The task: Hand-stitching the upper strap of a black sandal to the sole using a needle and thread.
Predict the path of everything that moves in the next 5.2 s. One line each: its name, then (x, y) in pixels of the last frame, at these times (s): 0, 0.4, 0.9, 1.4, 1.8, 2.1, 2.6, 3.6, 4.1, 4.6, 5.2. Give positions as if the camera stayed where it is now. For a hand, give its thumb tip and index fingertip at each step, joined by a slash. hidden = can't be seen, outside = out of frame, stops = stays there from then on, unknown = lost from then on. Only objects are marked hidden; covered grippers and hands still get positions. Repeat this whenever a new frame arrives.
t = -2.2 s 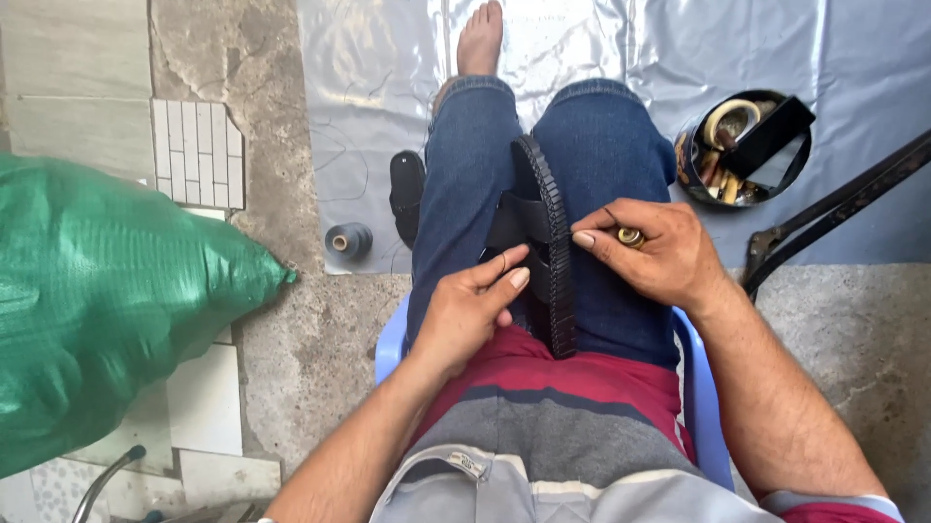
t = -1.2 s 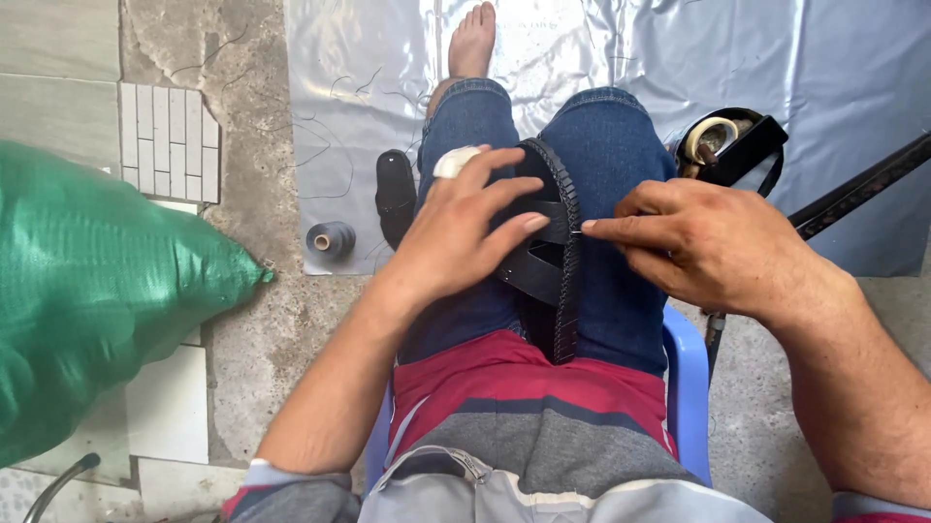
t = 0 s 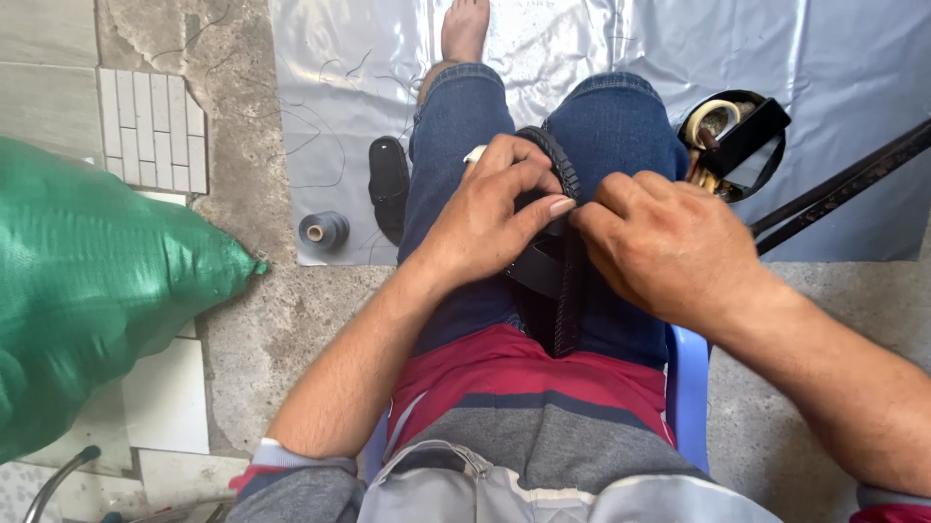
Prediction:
brass-handled stitching awl: (599, 225) (589, 224) hidden hidden hidden hidden (716, 194) (657, 223) (631, 236) (633, 248) (634, 247)
dark stitching thread: hidden hidden (503, 284) hidden hidden hidden hidden hidden (512, 266) (498, 265) (513, 260)
left hand: (563, 206)/(558, 198) (509, 285)/(504, 262) (497, 302)/(498, 292) (571, 279)/(579, 268) (543, 262)/(521, 231) (557, 263)/(544, 237) (561, 264)/(569, 210) (559, 277)/(562, 262) (495, 283)/(491, 277) (542, 309)/(517, 249) (518, 279)/(528, 251)
right hand: (587, 226)/(604, 231) (603, 233)/(580, 218) (608, 230)/(583, 222) (602, 232)/(583, 224) (597, 225)/(584, 227) (595, 233)/(578, 221) (696, 228)/(645, 188) (799, 221)/(807, 179) (592, 230)/(590, 218) (586, 229)/(585, 223) (583, 236)/(580, 227)

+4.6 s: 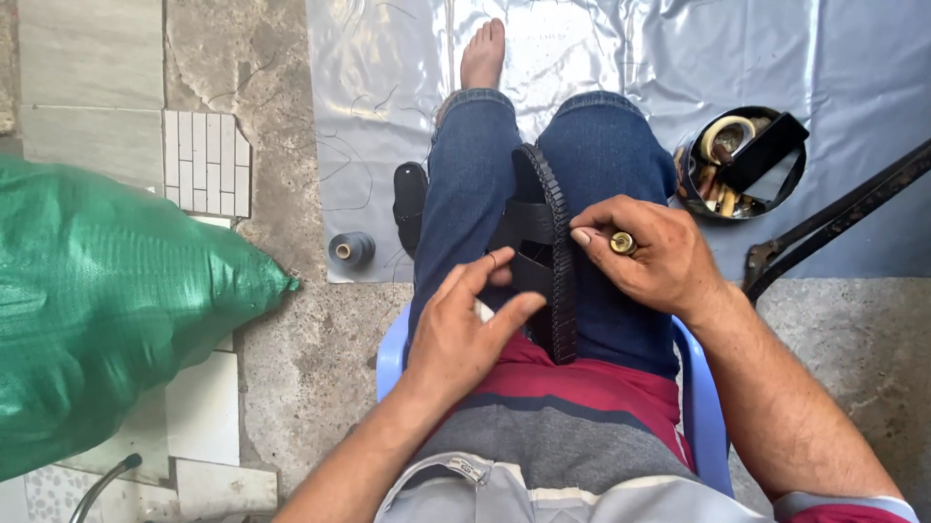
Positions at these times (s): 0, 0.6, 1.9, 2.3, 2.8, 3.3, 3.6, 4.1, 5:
black sandal: (541, 251) (541, 250) (556, 220) (556, 223) (556, 226) (553, 227) (549, 222) (551, 237) (564, 239)
brass-handled stitching awl: (621, 243) (623, 242) (617, 210) (617, 216) (614, 206) hidden hidden hidden (617, 188)
left hand: (535, 299)/(512, 246) (518, 277)/(528, 251) (572, 243)/(548, 159) (572, 245)/(554, 163) (586, 240)/(561, 164) (586, 247)/(561, 165) (545, 247)/(527, 187) (513, 298)/(515, 287) (549, 253)/(540, 217)
right hand: (577, 226)/(576, 221) (575, 233)/(572, 225) (634, 216)/(591, 201) (634, 229)/(591, 204) (606, 212)/(587, 198) (586, 205)/(594, 205) (591, 215)/(597, 200) (602, 218)/(597, 202) (615, 210)/(597, 208)

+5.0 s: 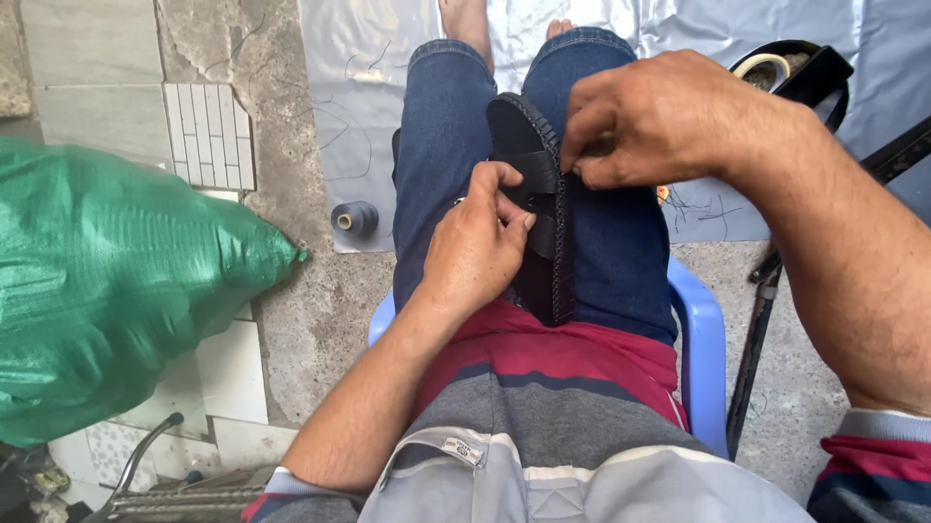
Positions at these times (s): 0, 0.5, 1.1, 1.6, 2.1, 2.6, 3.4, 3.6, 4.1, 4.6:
brass-handled stitching awl: (594, 148) hidden hidden hidden hidden (707, 134) (595, 219) (717, 157) (627, 197) (612, 171)
dark stitching thread: hidden hidden hidden hidden (588, 144) (574, 172) (552, 215) (535, 214) (495, 212) (486, 223)
left hand: (523, 223)/(511, 184) (530, 212)/(510, 177) (528, 207)/(504, 177) (520, 218)/(553, 143) (526, 210)/(553, 144) (568, 205)/(568, 167) (527, 218)/(536, 207) (522, 225)/(532, 217) (483, 231)/(482, 206) (434, 267)/(461, 281)
right hand: (589, 174)/(573, 172) (581, 173)/(570, 174) (583, 172)/(561, 149) (574, 202)/(579, 184) (674, 128)/(633, 92) (667, 183)/(610, 129) (565, 221)/(569, 208) (695, 185)/(685, 180) (614, 172)/(612, 150) (567, 169)/(570, 167)

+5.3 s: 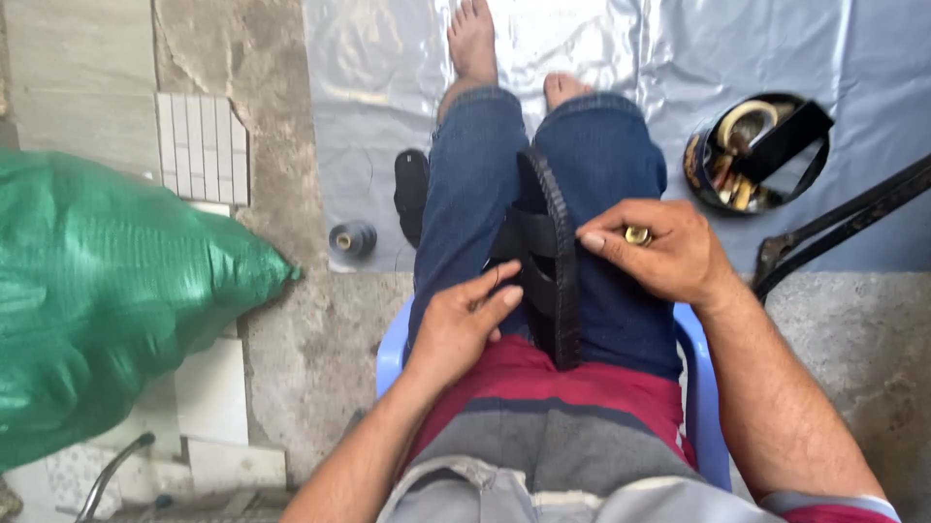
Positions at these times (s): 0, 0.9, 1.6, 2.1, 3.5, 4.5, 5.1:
brass-handled stitching awl: (634, 234) (633, 235) (608, 229) hidden hidden hidden (711, 210)
left hand: (513, 290)/(513, 265) (441, 232)/(450, 207) (555, 219)/(554, 214) (565, 215)/(566, 210) (540, 275)/(559, 263) (546, 276)/(551, 216) (580, 267)/(570, 205)
right hand: (583, 231)/(581, 224) (642, 245)/(600, 233) (622, 233)/(592, 221) (589, 233)/(607, 235) (576, 227)/(597, 222) (606, 237)/(595, 236) (664, 268)/(660, 155)

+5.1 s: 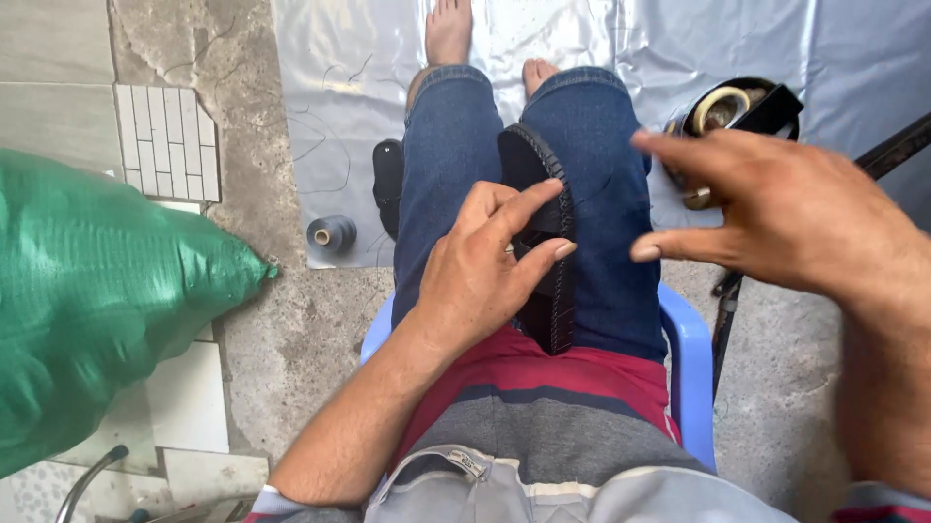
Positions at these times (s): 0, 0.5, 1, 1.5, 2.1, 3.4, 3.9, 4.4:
brass-handled stitching awl: (692, 186) (688, 219) (628, 228) outside (623, 189) (664, 249) (634, 211) (621, 204)
left hand: (565, 248)/(553, 185) (571, 242)/(558, 183) (565, 254)/(569, 247) (547, 259)/(557, 251) (485, 359)/(510, 388) (397, 265)/(419, 297) (549, 270)/(525, 171) (563, 247)/(531, 158)
right hand: (648, 246)/(641, 132) (618, 240)/(639, 256) (583, 236)/(590, 201) (885, 225)/(891, 194) (574, 185)/(567, 174) (623, 267)/(609, 242) (639, 234)/(597, 204) (625, 212)/(583, 196)

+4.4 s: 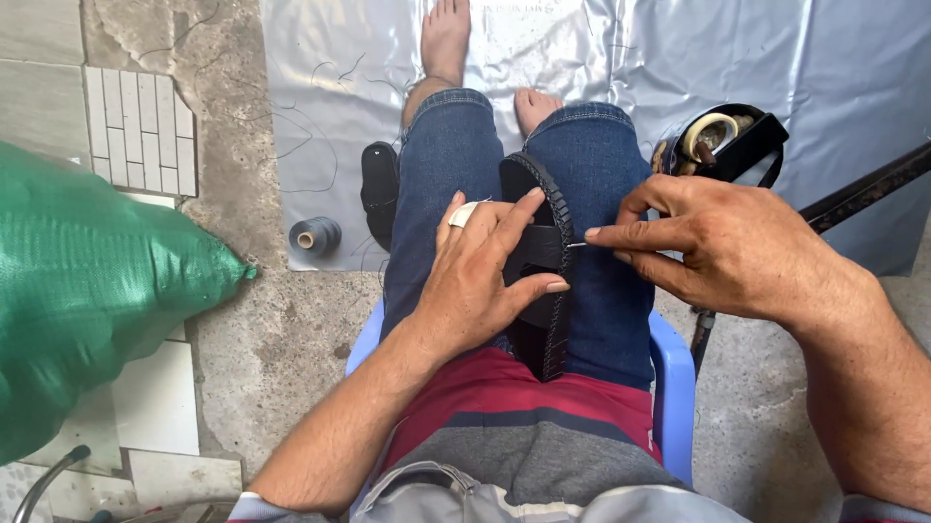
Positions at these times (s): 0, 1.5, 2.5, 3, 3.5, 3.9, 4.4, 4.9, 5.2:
black sandal: (538, 261) (540, 260) (598, 206) (663, 252) (671, 298) (663, 295) (544, 304) (537, 293) (537, 293)
brass-handled stitching awl: (626, 247) (590, 241) (692, 183) (775, 138) hidden hidden hidden (587, 247) (596, 230)
left hand: (563, 284)/(536, 194) (577, 279)/(554, 186) (538, 229)/(609, 182) (653, 150)/(647, 155) (686, 179)/(710, 208) (679, 196)/(676, 200) (480, 319)/(507, 279) (475, 344)/(481, 325) (530, 353)/(537, 354)
right hand: (628, 254)/(587, 236) (576, 239)/(575, 233) (687, 185)/(688, 162) (734, 140)/(749, 114) (724, 142)/(740, 137) (728, 151)/(731, 126) (600, 285)/(590, 264) (588, 262)/(589, 259) (596, 247)/(576, 232)

